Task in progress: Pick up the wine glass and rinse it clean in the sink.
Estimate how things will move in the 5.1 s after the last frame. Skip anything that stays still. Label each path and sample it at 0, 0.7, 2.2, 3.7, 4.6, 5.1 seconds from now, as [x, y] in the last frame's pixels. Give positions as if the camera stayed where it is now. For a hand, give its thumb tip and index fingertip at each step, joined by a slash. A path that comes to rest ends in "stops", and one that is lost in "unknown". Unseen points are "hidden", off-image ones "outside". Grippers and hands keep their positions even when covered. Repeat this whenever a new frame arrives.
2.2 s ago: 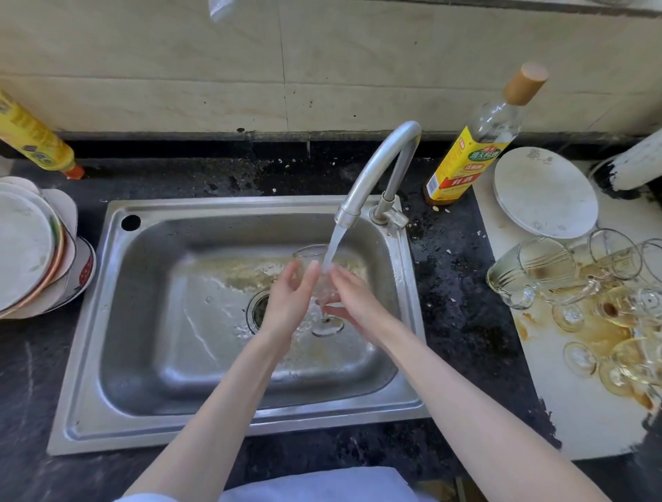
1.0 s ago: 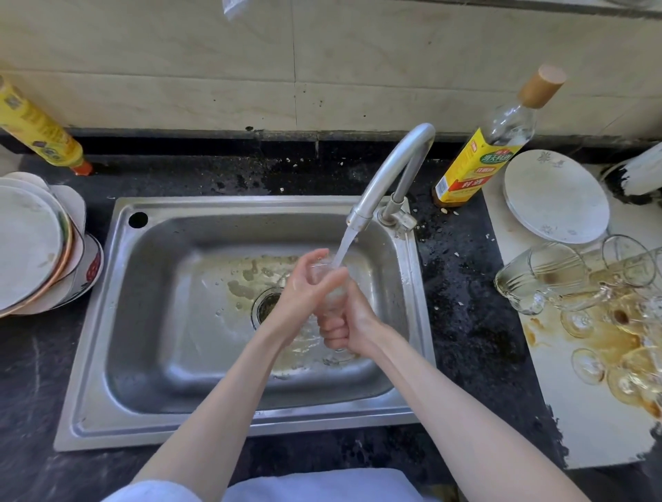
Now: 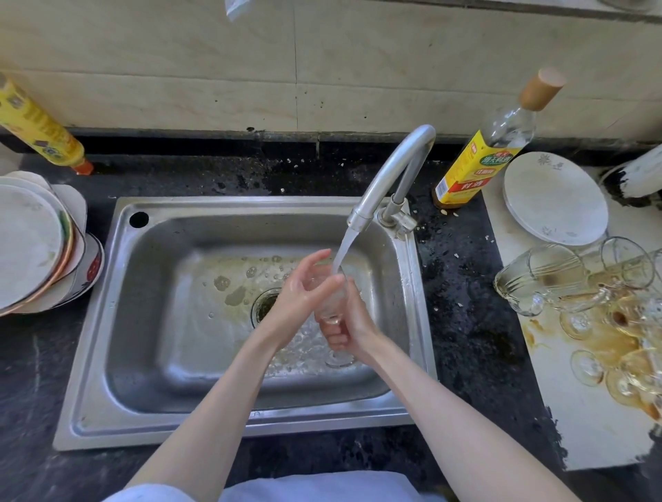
clear wine glass with sticker on base: [329, 300] [320, 290] [349, 293] [341, 290] [348, 292] [339, 284]
left hand: [345, 275]/[336, 248] [332, 270]/[315, 249] [345, 318]/[357, 313] [336, 312]/[347, 311] [342, 318]/[343, 312] [334, 304]/[324, 294]
right hand: [345, 268]/[313, 310] [333, 274]/[315, 280] [347, 256]/[341, 291] [345, 252]/[318, 275] [353, 249]/[320, 289] [341, 253]/[318, 276]

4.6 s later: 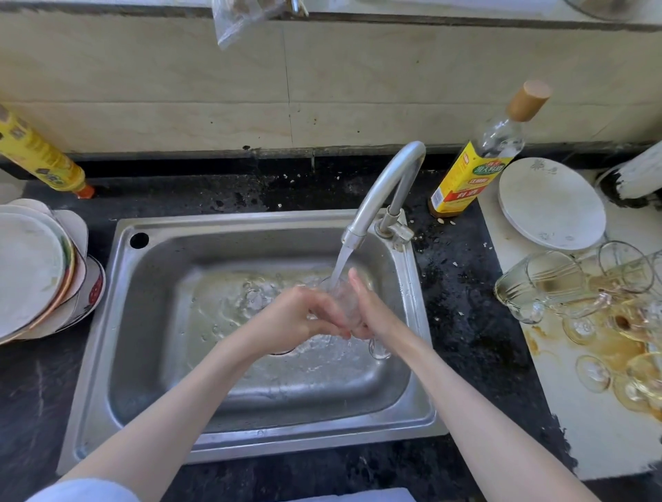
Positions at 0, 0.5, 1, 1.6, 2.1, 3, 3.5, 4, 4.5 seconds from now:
clear wine glass with sticker on base: [346, 306] [337, 299] [327, 286] [342, 303] [340, 296] [323, 291] [297, 269] [299, 280] [306, 291]
left hand: [341, 333]/[342, 327] [333, 319]/[323, 310] [336, 298]/[326, 293] [335, 288]/[326, 293] [353, 258]/[338, 244] [329, 259]/[326, 269] [286, 237]/[301, 254] [283, 247]/[299, 268] [291, 267]/[316, 297]
right hand: [350, 264]/[318, 305] [338, 268]/[317, 291] [342, 263]/[318, 292] [360, 263]/[327, 313] [360, 258]/[331, 316] [339, 268]/[300, 302] [325, 273]/[316, 282] [309, 289]/[314, 288] [313, 309]/[304, 286]

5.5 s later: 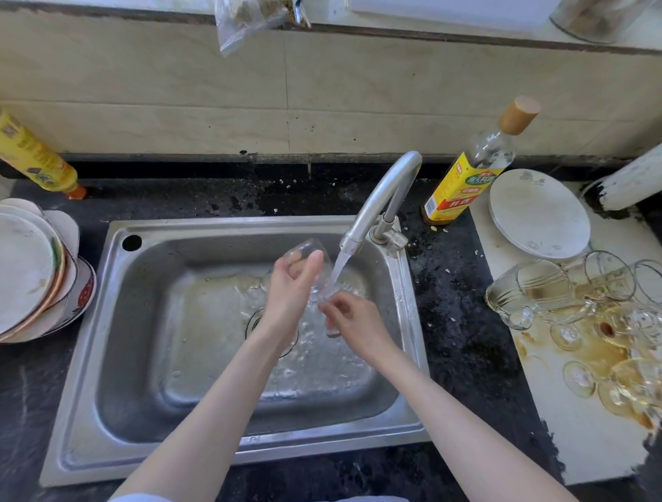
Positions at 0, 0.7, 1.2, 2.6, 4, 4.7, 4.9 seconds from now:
clear wine glass with sticker on base: [316, 277] [323, 309] [323, 297] [330, 294] [328, 267] [332, 305] [345, 305]
left hand: [325, 251]/[311, 258] [344, 310]/[324, 278] [350, 289]/[320, 260] [357, 295]/[335, 258] [356, 280]/[335, 241] [333, 329]/[320, 295] [341, 343]/[324, 300]
right hand: [319, 301]/[322, 312] [314, 330]/[321, 301] [343, 288]/[315, 297] [331, 289]/[314, 295] [405, 243]/[393, 237] [360, 278]/[351, 283] [353, 285]/[347, 288]

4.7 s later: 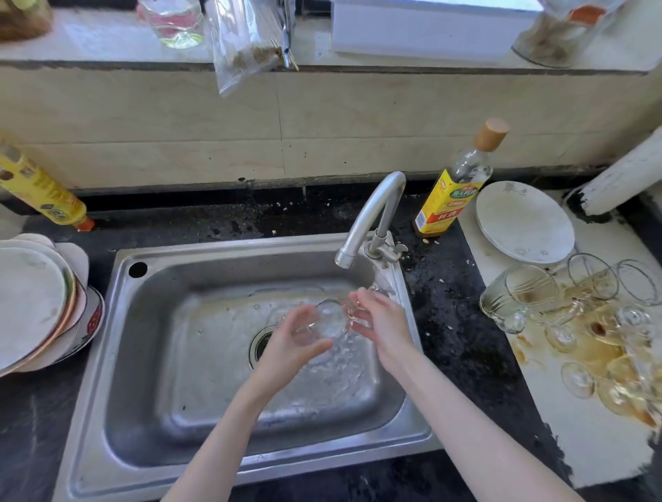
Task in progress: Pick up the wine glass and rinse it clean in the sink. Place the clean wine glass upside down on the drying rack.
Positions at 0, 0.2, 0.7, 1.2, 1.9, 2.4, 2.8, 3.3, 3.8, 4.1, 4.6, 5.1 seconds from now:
clear wine glass with sticker on base: [331, 319] [344, 317] [390, 351] outside hidden hidden hidden hidden hidden hidden hidden hidden
left hand: [334, 341]/[320, 309] [342, 355]/[324, 315] [375, 381]/[359, 334] outside unknown
right hand: [357, 291]/[348, 296] [350, 297]/[344, 300] [395, 334]/[386, 346] outside unknown

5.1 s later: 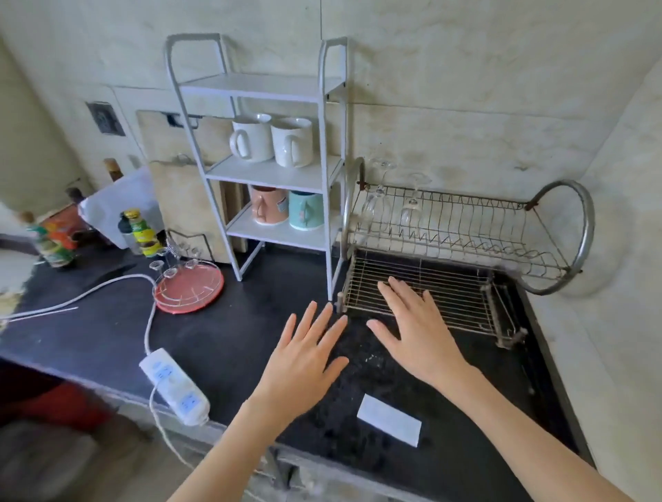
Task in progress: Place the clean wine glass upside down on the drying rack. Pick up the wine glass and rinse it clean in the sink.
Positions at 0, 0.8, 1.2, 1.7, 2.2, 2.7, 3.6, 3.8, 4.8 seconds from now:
left hand: [343, 358]/[335, 328] outside outside outside outside outside outside outside outside
right hand: [369, 315]/[379, 275] outside outside outside outside outside outside outside outside

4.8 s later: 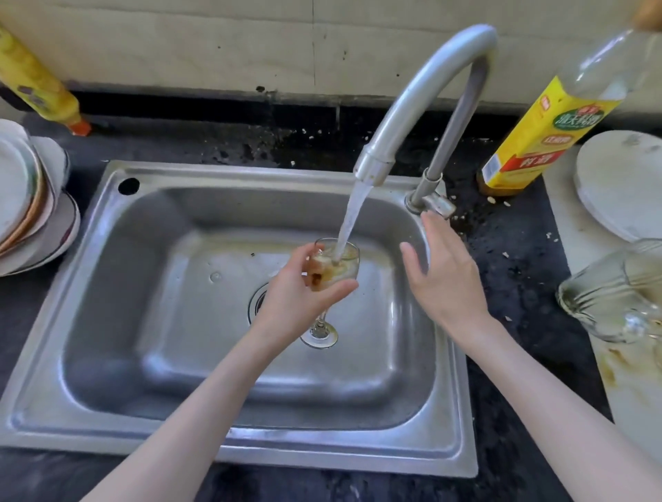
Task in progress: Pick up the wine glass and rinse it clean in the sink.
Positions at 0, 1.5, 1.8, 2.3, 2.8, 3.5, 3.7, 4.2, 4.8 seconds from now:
clear wine glass with brown stains: [329, 282] [333, 295] [339, 312] [341, 305] [332, 312] [334, 344] [344, 320] [323, 308] [336, 311]
left hand: [355, 282]/[329, 246] [339, 290]/[308, 241] [316, 260]/[326, 255] [353, 281]/[330, 244] [301, 272]/[339, 287] [309, 309]/[320, 317] [323, 301]/[322, 290] [326, 262]/[320, 256] [307, 257]/[326, 260]
right hand: [406, 243]/[424, 207] [351, 258]/[303, 283] [353, 267]/[330, 326] [364, 264]/[324, 306] [344, 290]/[316, 308] [344, 314]/[330, 336] [358, 289]/[331, 308] [336, 273]/[295, 285] [351, 274]/[312, 309]

